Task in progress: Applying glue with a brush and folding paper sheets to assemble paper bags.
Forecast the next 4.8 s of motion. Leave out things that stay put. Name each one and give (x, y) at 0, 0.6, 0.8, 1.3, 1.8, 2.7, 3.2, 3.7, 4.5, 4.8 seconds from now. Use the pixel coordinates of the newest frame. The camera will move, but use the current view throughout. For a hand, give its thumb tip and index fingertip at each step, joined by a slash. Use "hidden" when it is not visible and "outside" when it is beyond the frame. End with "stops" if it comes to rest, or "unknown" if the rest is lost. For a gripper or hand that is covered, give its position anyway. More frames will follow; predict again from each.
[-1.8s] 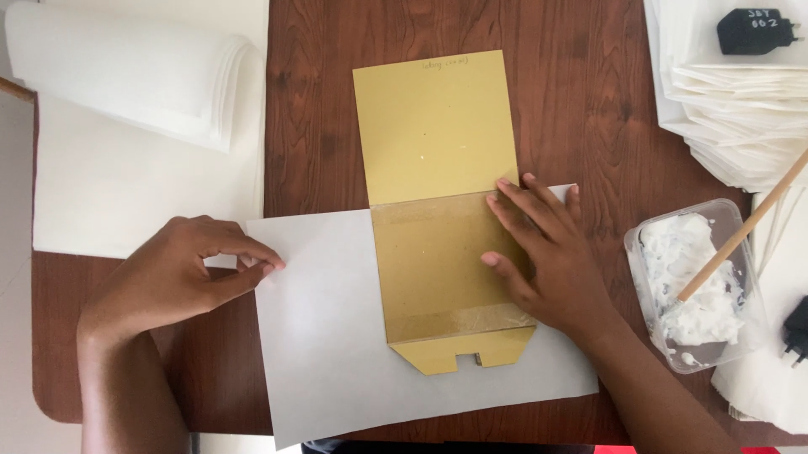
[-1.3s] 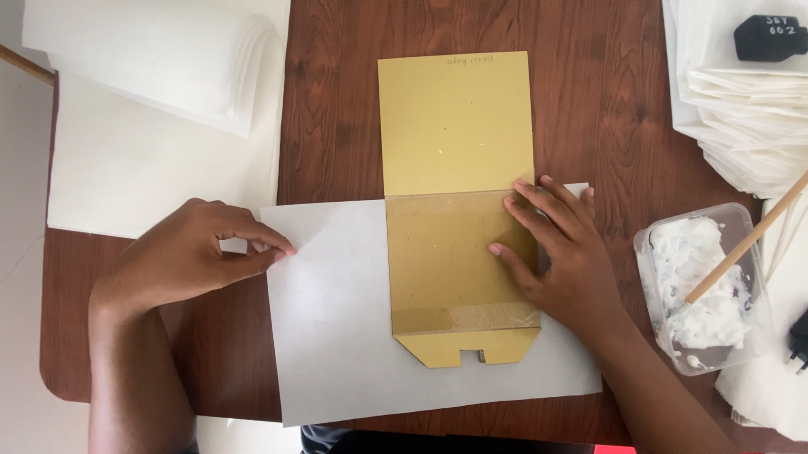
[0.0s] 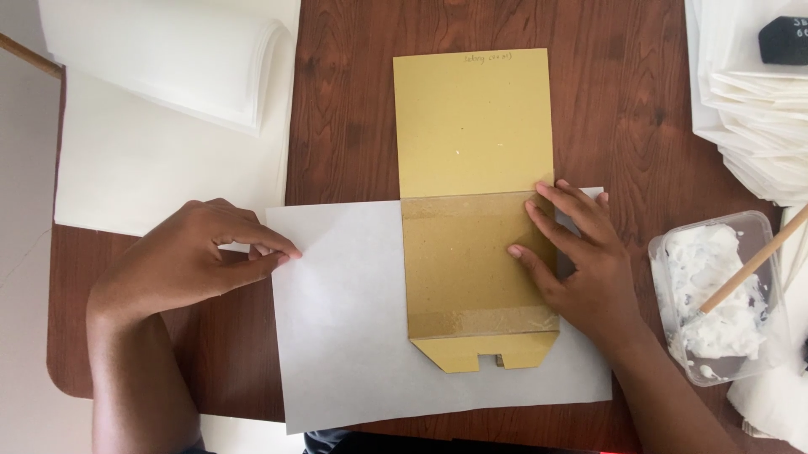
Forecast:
yellow cardboard template: (477, 207) (483, 205) (484, 205) (485, 205) (488, 205) (508, 185) (508, 185) (508, 185) (511, 182) (532, 183)
white paper sheet: (394, 311) (398, 311) (399, 310) (400, 310) (403, 310) (516, 354) (512, 337) (504, 318) (508, 318) (525, 324)
left hand: (285, 264)/(303, 259) (283, 263)/(301, 259) (284, 261)/(302, 259) (283, 264)/(302, 262) (282, 266)/(302, 259) (539, 257)/(558, 251) (524, 243)/(543, 226) (441, 223)/(420, 191) (458, 232)/(426, 180) (466, 245)/(438, 182)
right hand: (516, 247)/(526, 209) (528, 240)/(531, 212) (530, 240)/(533, 211) (530, 239)/(534, 212) (535, 239)/(538, 211) (576, 236)/(562, 235) (533, 282)/(548, 275) (544, 266)/(559, 269) (554, 278)/(589, 220) (581, 280)/(648, 189)

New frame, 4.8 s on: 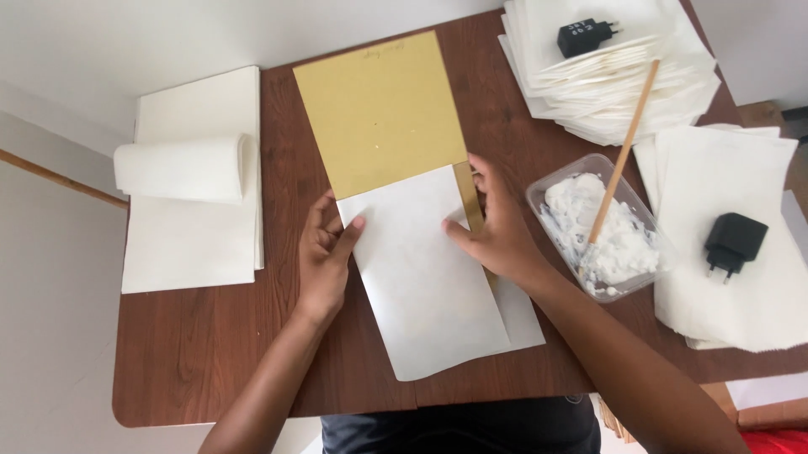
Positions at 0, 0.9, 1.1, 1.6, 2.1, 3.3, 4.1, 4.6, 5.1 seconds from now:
yellow cardboard template: (401, 173) (400, 187) (398, 188) (399, 190) (397, 191) (395, 193) (400, 200) (410, 207) (428, 193)
white paper sheet: (424, 271) (404, 273) (403, 272) (403, 271) (402, 271) (401, 273) (397, 281) (396, 302) (404, 288)
left hand: (359, 220)/(339, 188) (357, 232)/(359, 227) (361, 234)/(360, 228) (367, 232)/(359, 228) (366, 231)/(357, 226) (371, 233)/(358, 223) (373, 238)/(361, 228) (368, 250)/(360, 235) (365, 247)/(374, 235)
right hand: (449, 226)/(468, 152) (439, 213)/(457, 163) (443, 212)/(459, 164) (445, 210)/(460, 162) (445, 212)/(459, 165) (450, 207)/(456, 166) (438, 196)/(453, 190) (444, 218)/(462, 232) (464, 204)/(482, 220)

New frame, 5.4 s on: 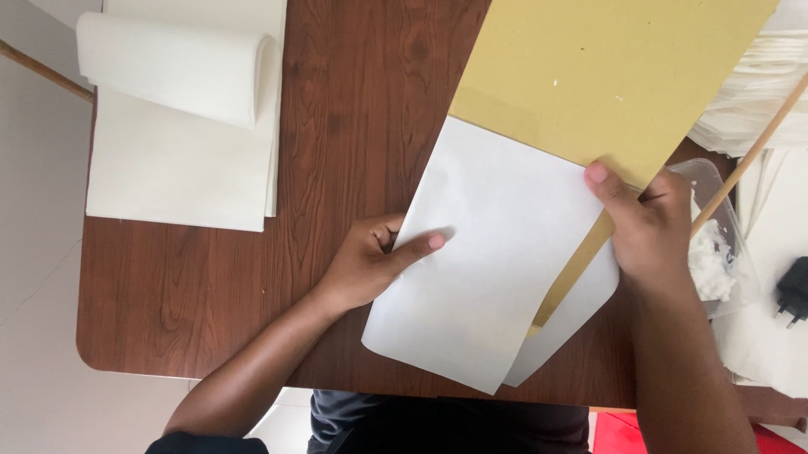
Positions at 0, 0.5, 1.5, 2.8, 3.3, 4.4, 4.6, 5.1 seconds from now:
yellow cardboard template: (550, 140) (606, 120) (455, 168) (440, 176) stops
white paper sheet: (487, 256) (526, 233) (449, 291) (451, 280) (466, 280) (452, 285) stops
left hand: (440, 241)/(449, 240) (453, 266)/(455, 258) (363, 216)/(368, 177) (419, 241)/(426, 184) (472, 215)/(467, 171) (501, 216)/(507, 163) stops
right hand: (595, 168)/(605, 201) (657, 147)/(647, 129) (480, 180)/(487, 188) (539, 206)/(551, 180) (540, 208)/(549, 172) (538, 208)/(547, 180) (536, 207)/(547, 179) (530, 201)/(541, 178)

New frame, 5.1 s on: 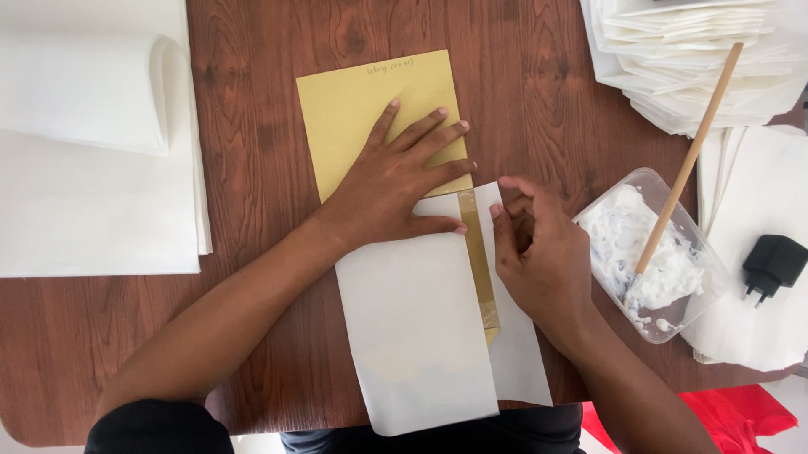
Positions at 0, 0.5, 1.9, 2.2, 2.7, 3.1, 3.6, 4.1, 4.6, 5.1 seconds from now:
white paper sheet: (425, 309) (419, 309) (416, 311) (417, 309) (414, 304) stops
left hand: (468, 232)/(469, 171) (454, 215)/(453, 195) (438, 228)/(454, 184) (438, 227)/(444, 203) (442, 226)/(444, 209) (444, 229)/(439, 211) (447, 238)/(441, 232) (452, 274)/(450, 237) (440, 256)/(445, 237) (437, 249)/(450, 235)
right hand: (497, 210)/(506, 184) (478, 213)/(490, 183) (449, 215)/(467, 212) (450, 217)/(464, 210) (466, 415)/(504, 355) (505, 388)/(493, 389) (510, 398)/(501, 403) (491, 402)/(486, 408) (485, 401)/(481, 409) (474, 405)/(466, 402)

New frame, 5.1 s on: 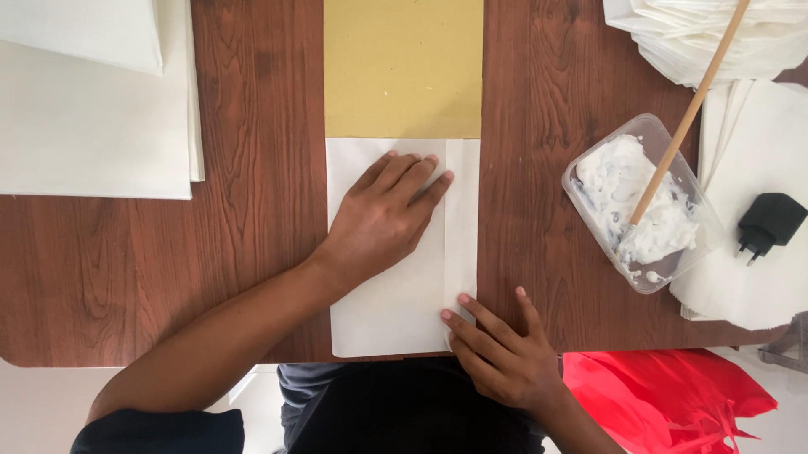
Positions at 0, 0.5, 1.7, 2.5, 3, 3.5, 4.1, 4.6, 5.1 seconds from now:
left hand: (432, 191)/(446, 176) (430, 188)/(447, 173) (470, 243)/(458, 173) (463, 236)/(459, 173) (454, 228)/(457, 174) (451, 250)/(458, 178) (443, 243)/(448, 182) (406, 206)/(436, 163) (348, 299)/(352, 241)
right hand: (460, 347)/(453, 345) (455, 344)/(448, 341) (460, 343)/(456, 343) (470, 310)/(468, 256) (465, 402)/(445, 351) (473, 232)/(471, 184) (454, 224)/(452, 173) (441, 246)/(434, 187) (437, 267)/(440, 185)

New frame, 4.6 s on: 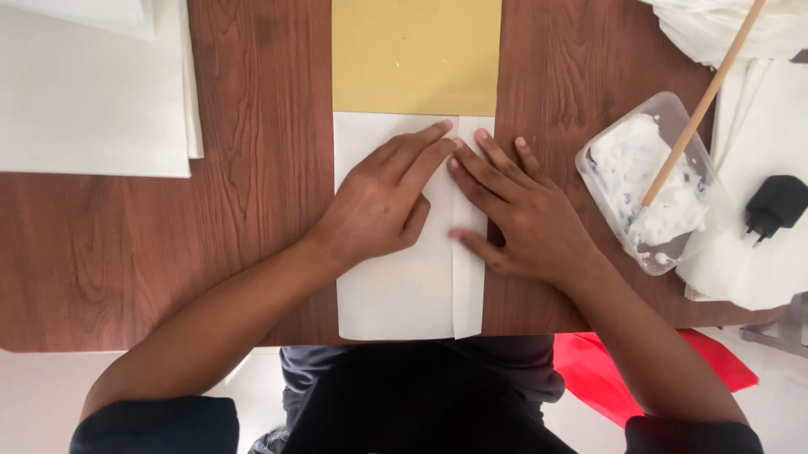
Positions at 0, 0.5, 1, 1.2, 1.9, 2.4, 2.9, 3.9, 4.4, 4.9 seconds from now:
left hand: (419, 183)/(454, 137) (359, 278)/(364, 218) (368, 415)/(371, 304) (354, 435)/(362, 337) (353, 340)/(379, 218) (338, 449)/(373, 343) (408, 397)/(487, 295) (461, 165)/(473, 129) (467, 176)/(467, 128) (474, 230)/(461, 126)
right hand: (453, 224)/(447, 163) (450, 246)/(453, 161) (450, 244)/(456, 161) (451, 246)/(457, 164) (451, 244)/(456, 163) (451, 247)/(455, 164) (452, 245)/(454, 166) (450, 246)/(455, 164) (442, 355)/(444, 248) (435, 424)/(435, 337)

